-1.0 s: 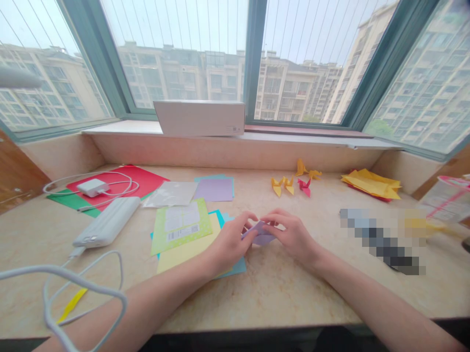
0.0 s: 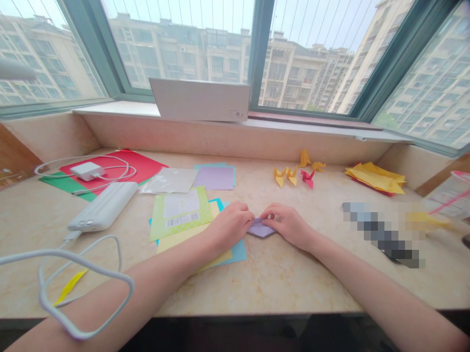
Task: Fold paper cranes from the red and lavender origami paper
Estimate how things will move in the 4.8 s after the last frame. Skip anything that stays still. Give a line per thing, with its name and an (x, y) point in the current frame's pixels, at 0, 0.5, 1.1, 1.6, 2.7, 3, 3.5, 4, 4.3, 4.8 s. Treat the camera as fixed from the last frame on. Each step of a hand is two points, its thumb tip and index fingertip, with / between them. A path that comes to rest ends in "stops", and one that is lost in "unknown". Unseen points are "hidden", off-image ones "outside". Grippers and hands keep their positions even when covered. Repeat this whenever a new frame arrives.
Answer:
left hand: (253, 221)/(254, 225) (254, 222)/(254, 230) (261, 230)/(260, 232) (259, 230)/(255, 233) (262, 234)/(258, 238) (260, 232)/(256, 238) (261, 230)/(256, 237) (262, 233)/(258, 235) (262, 235)/(260, 235) (262, 231)/(259, 233)
right hand: (264, 221)/(260, 222) (270, 225)/(258, 228) (274, 226)/(260, 233) (275, 236)/(262, 234) (263, 230)/(268, 237) (266, 234)/(265, 240) (266, 229)/(268, 235) (264, 230)/(265, 231) (266, 230)/(264, 234) (265, 230)/(266, 230)

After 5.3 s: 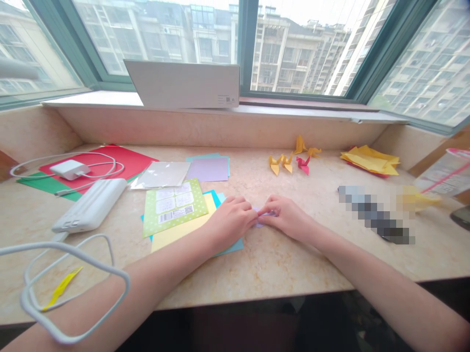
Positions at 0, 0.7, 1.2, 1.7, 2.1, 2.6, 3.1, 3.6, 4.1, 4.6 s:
folded lavender origami paper: (258, 215) (257, 219) (256, 219) (256, 219) (257, 220) (256, 214) (257, 216) (247, 188) (261, 196) (259, 203)
left hand: (259, 221)/(253, 224) (257, 226)/(251, 228) (251, 214)/(248, 221) (251, 215)/(251, 217) (252, 218)/(250, 218) (252, 206)/(248, 215) (255, 213)/(250, 219) (248, 187)/(241, 180) (266, 203)/(258, 200) (266, 202)/(269, 202)
right hand: (258, 218)/(257, 219) (262, 222)/(258, 221) (259, 213)/(260, 216) (256, 215)/(252, 214) (258, 217)/(258, 216) (261, 212)/(259, 210) (261, 210)/(258, 216) (268, 198)/(268, 197) (266, 194)/(263, 192) (263, 196)/(270, 185)

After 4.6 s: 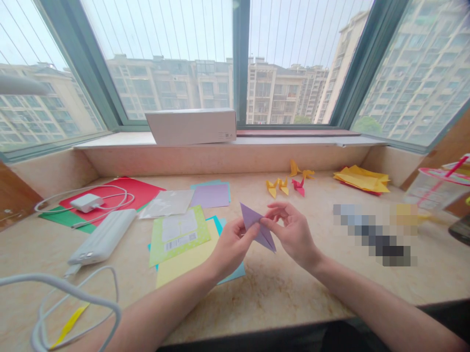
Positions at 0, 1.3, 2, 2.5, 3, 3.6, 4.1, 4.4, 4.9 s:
folded lavender origami paper: (258, 227) (253, 222) (249, 219) (251, 222) (255, 226) (258, 227) (265, 219) (263, 220) (259, 216)
right hand: (262, 220)/(268, 209) (265, 225)/(258, 219) (261, 230)/(252, 224) (263, 232)/(253, 225) (262, 225)/(258, 219) (261, 225)/(257, 223) (269, 217)/(267, 214) (264, 222)/(266, 221) (263, 227)/(261, 226)

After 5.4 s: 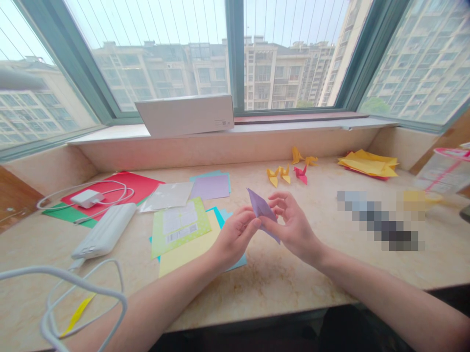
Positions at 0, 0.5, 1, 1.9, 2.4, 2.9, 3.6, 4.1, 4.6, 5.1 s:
folded lavender origami paper: (264, 215) (265, 218) (260, 217) (257, 216) (257, 215) (258, 221) (261, 222) (261, 222) (263, 225) (264, 226)
left hand: (261, 219)/(266, 227) (265, 221)/(267, 229) (259, 215)/(260, 225) (258, 215)/(263, 227) (254, 211)/(259, 220) (250, 207)/(254, 215) (250, 209)/(253, 214) (248, 209)/(252, 209) (249, 209)/(255, 212) (242, 204)/(247, 201)
right hand: (259, 219)/(269, 201) (259, 221)/(265, 203) (266, 213)/(258, 201) (257, 215)/(259, 215) (256, 216)/(256, 213) (256, 220)/(256, 218) (258, 222)/(258, 221) stops

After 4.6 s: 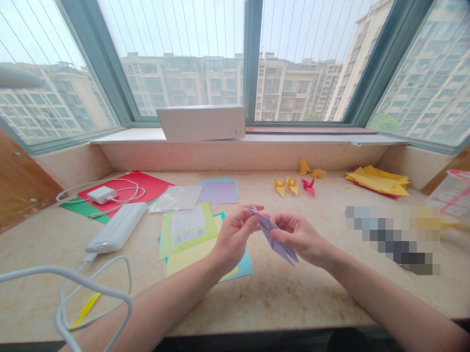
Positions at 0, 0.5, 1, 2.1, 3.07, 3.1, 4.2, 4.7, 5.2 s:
folded lavender origami paper: (273, 234) (274, 234) (268, 225) (268, 227) (264, 225) (266, 225) (269, 223) (269, 221) (264, 214)
left hand: (261, 216)/(266, 220) (255, 211)/(258, 209) (271, 222)/(268, 225) (271, 226)/(265, 230) (267, 223)/(263, 228) (267, 223)/(264, 228) (271, 224)/(269, 226) (269, 225)/(268, 225) (265, 222)/(264, 222)
right hand: (270, 234)/(270, 232) (271, 232)/(269, 230) (270, 225)/(266, 223) (268, 226)/(268, 230) (269, 230)/(264, 225) (269, 229)/(263, 224) (270, 224)/(270, 227) (270, 223)/(273, 218) (268, 225)/(265, 220)

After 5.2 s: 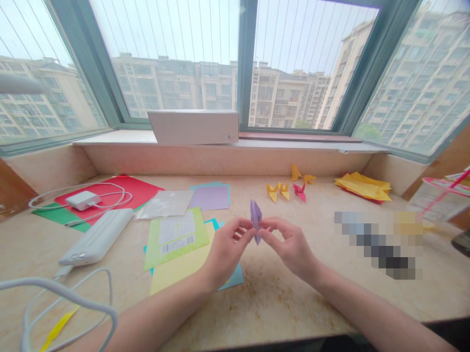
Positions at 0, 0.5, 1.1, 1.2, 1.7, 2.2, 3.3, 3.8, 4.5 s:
folded lavender origami paper: (256, 221) (261, 222) (262, 224) (262, 226) (258, 230) (256, 229) (260, 230) (261, 233) (255, 231)
right hand: (260, 233)/(257, 227) (263, 231)/(262, 228) (263, 229)/(267, 223) (264, 228)/(271, 222) (261, 233)/(260, 230) (257, 240)/(257, 231) (264, 230)/(268, 222) (265, 229)/(261, 227) (262, 236)/(257, 232)

